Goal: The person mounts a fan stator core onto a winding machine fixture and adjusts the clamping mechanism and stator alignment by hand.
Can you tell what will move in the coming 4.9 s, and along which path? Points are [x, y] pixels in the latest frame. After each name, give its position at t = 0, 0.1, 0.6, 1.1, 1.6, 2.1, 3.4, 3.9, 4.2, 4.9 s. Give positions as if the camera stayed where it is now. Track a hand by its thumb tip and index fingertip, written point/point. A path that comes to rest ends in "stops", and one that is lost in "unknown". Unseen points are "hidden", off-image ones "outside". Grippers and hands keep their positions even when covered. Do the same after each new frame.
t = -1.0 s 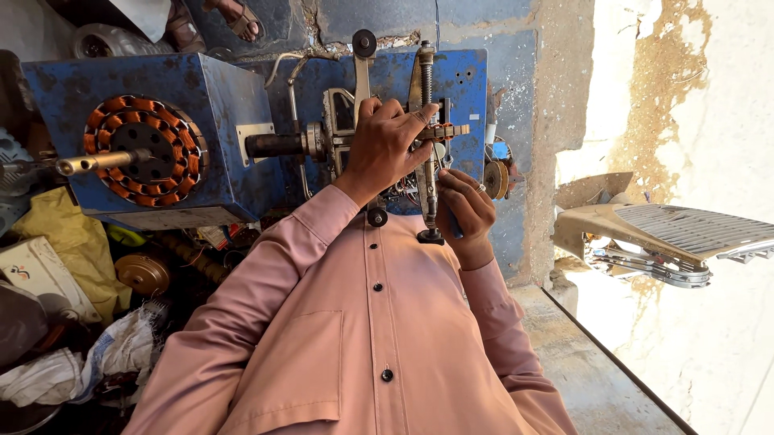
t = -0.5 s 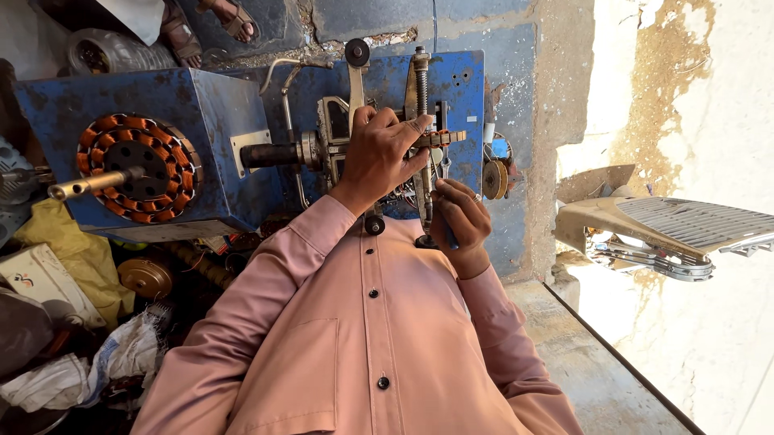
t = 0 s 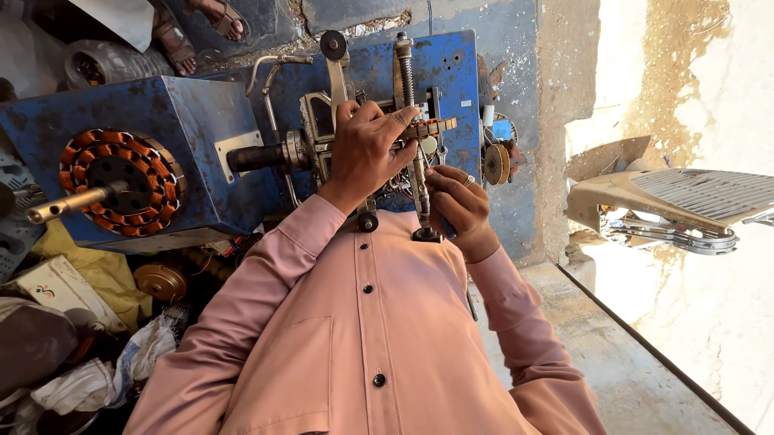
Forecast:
fan stator core (thin, partly wound): [429, 127] [429, 127] [429, 127] [429, 127] [429, 127] [429, 127] [429, 127] [429, 127] [443, 106] [411, 128]
metal winding arm with black rollers: [340, 92] [340, 92] [340, 92] [340, 92] [340, 92] [340, 92] [340, 92] [378, 129] [382, 138] [384, 140]
left hand: [417, 143]/[415, 108] [417, 143]/[415, 108] [415, 143]/[414, 109] [413, 161]/[402, 122] [424, 201]/[433, 181] [410, 188]/[417, 176] [410, 100]/[410, 93] [407, 69]/[403, 73] [410, 78]/[402, 76] [411, 65]/[402, 61]
right hand: [431, 189]/[433, 192] [435, 187]/[435, 190] [435, 171]/[438, 177] [480, 169]/[479, 166] [466, 159]/[460, 148] [433, 163]/[426, 150] [464, 136]/[463, 122] [473, 86]/[466, 88] [461, 100]/[461, 87] [422, 117]/[415, 113]

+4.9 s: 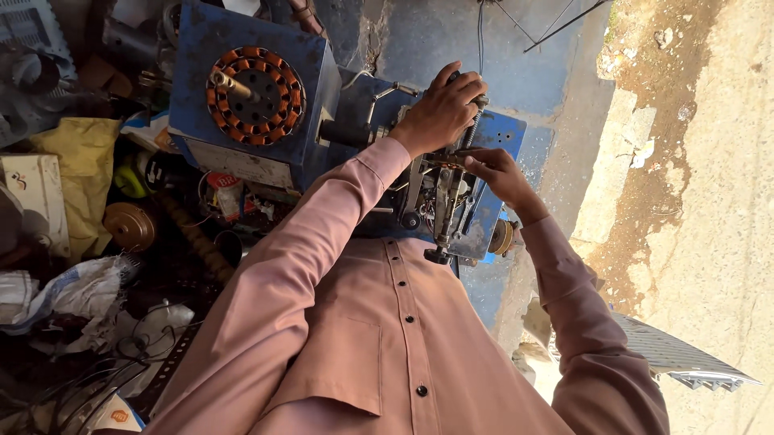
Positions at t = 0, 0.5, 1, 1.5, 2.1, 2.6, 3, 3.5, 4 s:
fan stator core (thin, partly wound): [457, 161] [455, 158] [457, 160] [467, 168] [458, 170] [458, 170] [455, 164] [446, 164] [441, 171]
metal winding arm with black rollers: [420, 169] [418, 170] [417, 170] [419, 152] stops
left hand: [472, 120]/[466, 114] [474, 120]/[467, 117] [478, 122]/[472, 118] [142, 186]/[146, 159] [136, 98]/[146, 101] [122, 145]/[112, 155] [174, 182]/[138, 162] [167, 165]/[148, 150] [137, 162]/[143, 145]
right hand: [465, 159]/[456, 157] [460, 162]/[448, 158] [457, 160]/[445, 156] [519, 118]/[490, 128] [492, 119]/[465, 140] [455, 140]/[458, 136] [458, 129]/[459, 130] [489, 112]/[472, 111] [492, 137]/[486, 132]

